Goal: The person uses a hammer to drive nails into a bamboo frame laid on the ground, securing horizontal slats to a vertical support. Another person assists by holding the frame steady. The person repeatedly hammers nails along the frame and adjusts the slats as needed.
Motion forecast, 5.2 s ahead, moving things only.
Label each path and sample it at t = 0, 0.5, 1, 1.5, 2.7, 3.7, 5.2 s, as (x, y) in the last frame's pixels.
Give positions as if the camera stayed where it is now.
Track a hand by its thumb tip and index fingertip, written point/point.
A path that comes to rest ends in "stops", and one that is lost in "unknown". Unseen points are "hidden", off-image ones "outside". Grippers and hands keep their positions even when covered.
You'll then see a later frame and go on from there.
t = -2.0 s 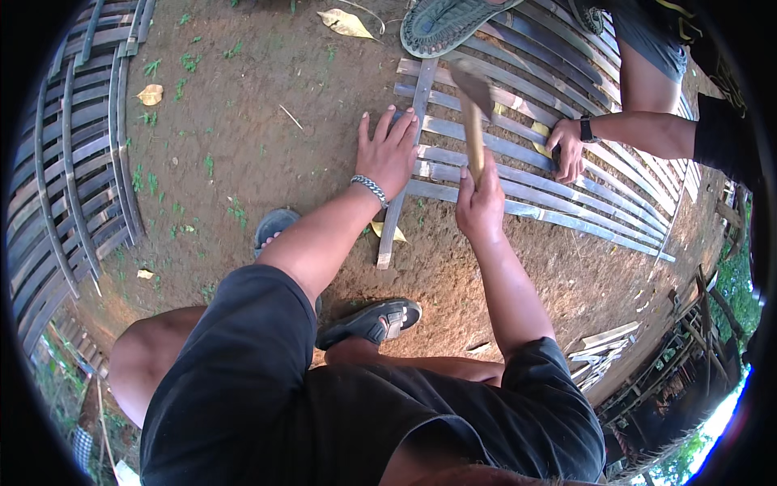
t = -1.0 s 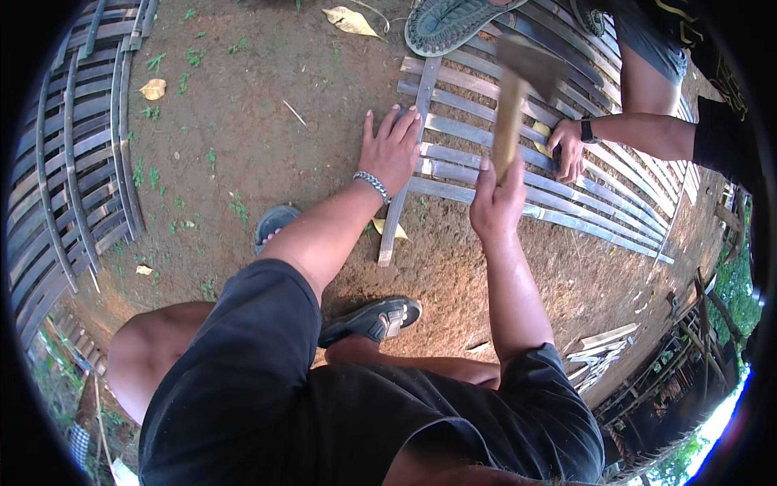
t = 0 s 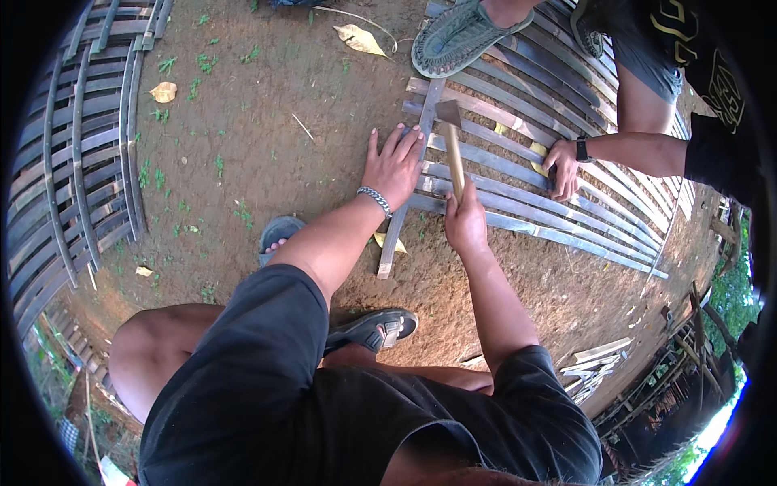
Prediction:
hatchet-style hammer with wooden handle: (453, 149) (486, 135) (493, 157) (498, 182) (465, 183) (436, 150) (437, 151)
left hand: (419, 164)/(420, 137) (418, 161)/(419, 132) (419, 165)/(420, 136) (392, 146)/(396, 126) (396, 137)/(401, 123) stops
right hand: (453, 194)/(466, 176) (466, 180)/(482, 167) (462, 183)/(477, 174) (469, 217)/(480, 211) (442, 222)/(457, 213) (396, 192)/(429, 179) (396, 192)/(427, 180)

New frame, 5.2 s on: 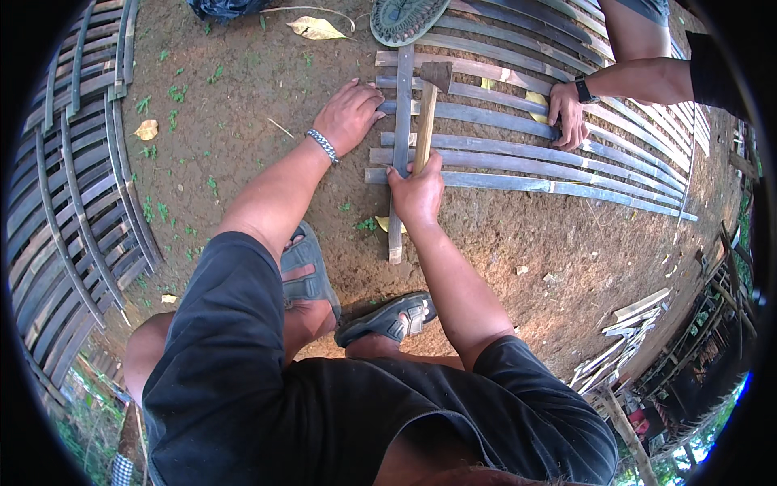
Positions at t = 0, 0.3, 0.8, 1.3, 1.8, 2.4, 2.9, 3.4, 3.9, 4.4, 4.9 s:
hatchet-style hammer with wooden handle: (426, 122) (425, 121) (425, 121) (425, 121) (429, 120) (427, 120) (428, 120) (439, 131) (432, 198) (432, 210) (436, 204)
left hand: (379, 114)/(381, 98) (379, 114)/(381, 99) (377, 112)/(379, 98) (376, 111)/(380, 97) (378, 112)/(379, 94) (380, 112)/(382, 97) (381, 112)/(383, 96) (379, 129)/(391, 106) outside outside (236, 0)/outside
right hand: (392, 172)/(422, 153) (392, 172)/(421, 153) (392, 171)/(422, 154) (391, 172)/(421, 155) (390, 169)/(422, 161) (392, 170)/(422, 160) (392, 170)/(421, 163) (403, 174)/(434, 166) (400, 252)/(429, 242) (392, 261)/(421, 254) (396, 257)/(424, 251)

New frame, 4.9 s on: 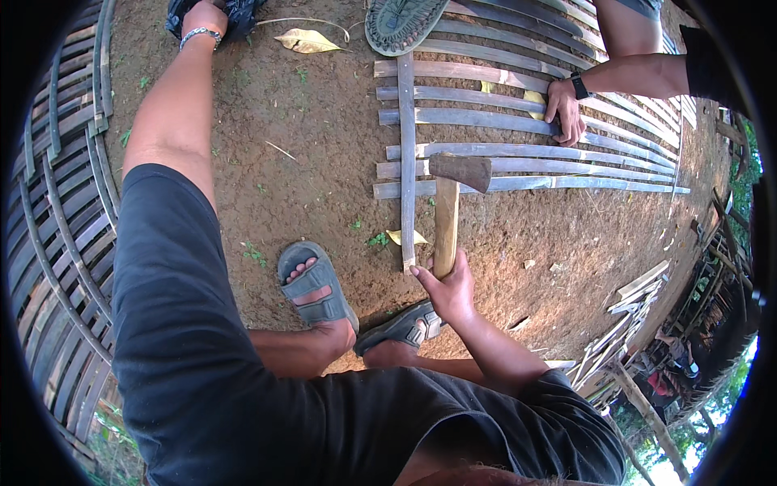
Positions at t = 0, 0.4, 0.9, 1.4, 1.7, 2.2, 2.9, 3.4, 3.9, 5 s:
hatchet-style hammer with wooden handle: (447, 213) (461, 190) (477, 168) (481, 161) (482, 160) (481, 155) (446, 166) (444, 147) stops
small metal nail: hidden hidden (422, 219) (431, 204) (441, 188) (406, 115) (407, 112) (410, 113) (410, 112) (408, 120)
left hand: (217, 14)/(216, 5) (292, 32)/(293, 19) (419, 214)/(413, 196) (424, 200)/(421, 187) (436, 185)/(439, 184) (407, 114)/(402, 115) (407, 117)/(403, 112) (410, 116)/(408, 114) (409, 116)/(408, 114) (403, 131)/(376, 111)
right hand: (413, 269)/(439, 260) (426, 242)/(443, 234) (431, 218)/(448, 201) (437, 203)/(450, 183) (445, 189)/(453, 172) (441, 204)/(459, 192) (444, 216)/(456, 197) (452, 194)/(461, 168) stops

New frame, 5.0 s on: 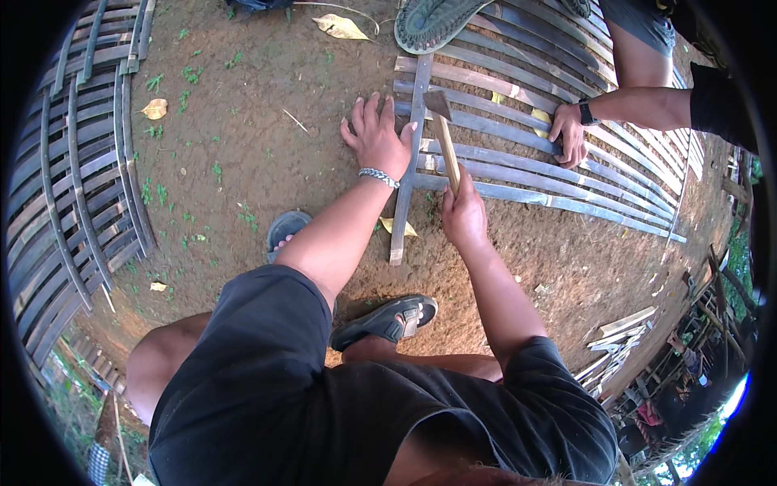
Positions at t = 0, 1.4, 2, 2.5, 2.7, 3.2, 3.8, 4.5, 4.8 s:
hatchet-style hammer with wooden handle: (447, 146) (461, 154) (492, 177) (463, 144) (442, 143) (451, 168) (462, 139) (530, 200) (496, 165)
left hand: (411, 126)/(390, 103) (412, 128)/(394, 109) (411, 128)/(393, 108) (412, 133)/(395, 114) (412, 127)/(394, 109) (406, 158)/(376, 113) (410, 171)/(370, 124) (420, 171)/(372, 121) unknown
right hand: (450, 189)/(460, 163) (452, 190)/(467, 165) (460, 189)/(473, 170) (460, 189)/(469, 173) (454, 188)/(459, 172) (488, 187)/(486, 175) (510, 148)/(505, 142) (473, 189)/(485, 172) (470, 185)/(480, 174)

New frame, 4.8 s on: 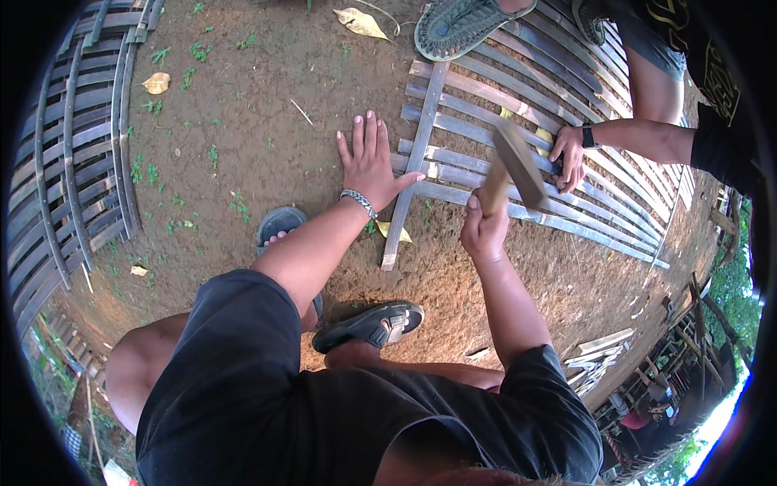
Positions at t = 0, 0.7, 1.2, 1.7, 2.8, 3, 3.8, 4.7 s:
hatchet-style hammer with wooden handle: (499, 180) (493, 183) (464, 166) (420, 159) (428, 165) (429, 164) (429, 165) (442, 173)
long gray bamboo slat: (546, 191) (546, 191) (545, 185) (559, 187) (518, 171) (515, 170) (511, 169) (536, 166)
right hand: (471, 196)/(482, 187) (470, 215)/(477, 212) (417, 204)/(440, 205) (387, 210)/(416, 199) (390, 211)/(418, 200) (389, 210)/(417, 201) (390, 211)/(417, 201) (395, 217)/(421, 214)

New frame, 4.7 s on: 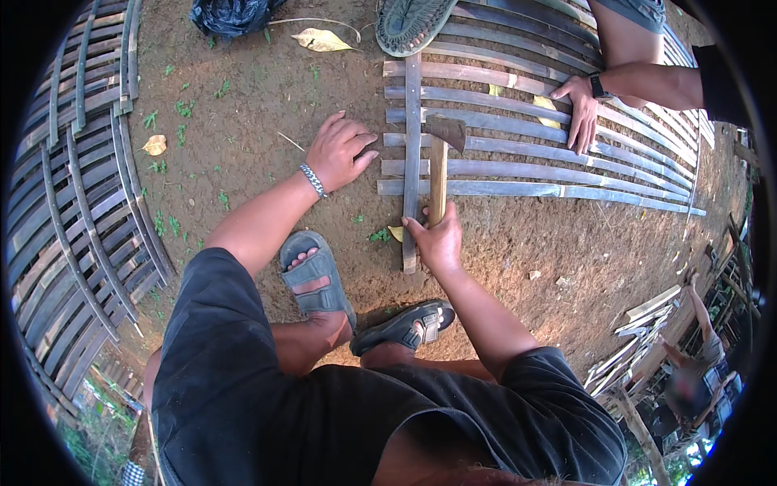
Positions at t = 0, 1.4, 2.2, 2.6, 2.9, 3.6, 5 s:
hatchet-style hammer with wooden handle: (438, 170) (466, 211) (555, 48) (555, 48) (555, 48) (559, 33) (502, 178)
left hand: (372, 154)/(372, 139) (241, 90)/(255, 61) (282, 13)/(272, 8) outside (267, 9)/(268, 5) (259, 26)/(258, 23) (400, 139)/(397, 131)
right hand: (407, 221)/(433, 213) (488, 255)/(457, 264) (731, 337)/(731, 329) unknown

